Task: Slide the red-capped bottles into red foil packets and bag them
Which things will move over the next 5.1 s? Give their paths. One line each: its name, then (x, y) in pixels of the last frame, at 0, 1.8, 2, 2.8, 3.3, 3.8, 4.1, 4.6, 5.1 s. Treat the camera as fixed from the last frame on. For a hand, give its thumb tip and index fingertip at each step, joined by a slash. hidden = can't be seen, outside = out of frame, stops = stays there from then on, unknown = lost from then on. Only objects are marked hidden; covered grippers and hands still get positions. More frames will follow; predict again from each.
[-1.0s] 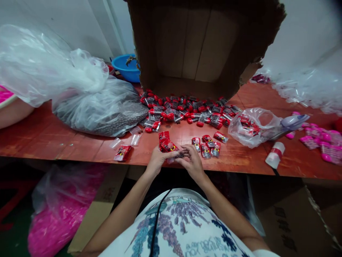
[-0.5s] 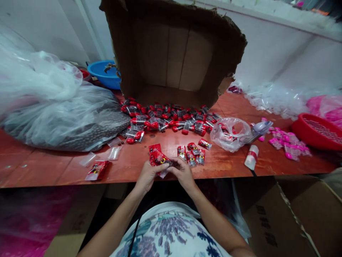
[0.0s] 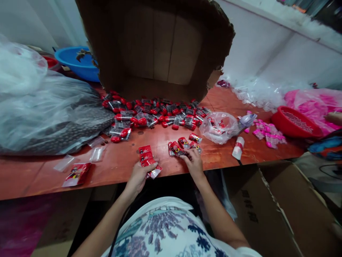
stack of red foil packets: (148, 160) (176, 147) (180, 149) (197, 158) (172, 159) (149, 156) (133, 162) (137, 160) (141, 156)
bunch of filled red foil packets: (188, 144) (191, 145) (201, 151) (224, 167) hidden hidden hidden hidden hidden
red-capped bottle: hidden hidden hidden hidden hidden hidden hidden (171, 130) (169, 149)
red-capped bottle: hidden hidden hidden hidden hidden hidden hidden (181, 125) (182, 143)
left hand: (159, 163)/(156, 158) (183, 157)/(176, 146) unknown
right hand: (182, 155)/(182, 150) (189, 152)/(189, 138) (200, 160)/(198, 148) (240, 177)/(239, 171) (220, 176)/(222, 170) (166, 163)/(163, 154) (167, 142)/(166, 133) (174, 141)/(171, 134) (175, 149)/(172, 144)

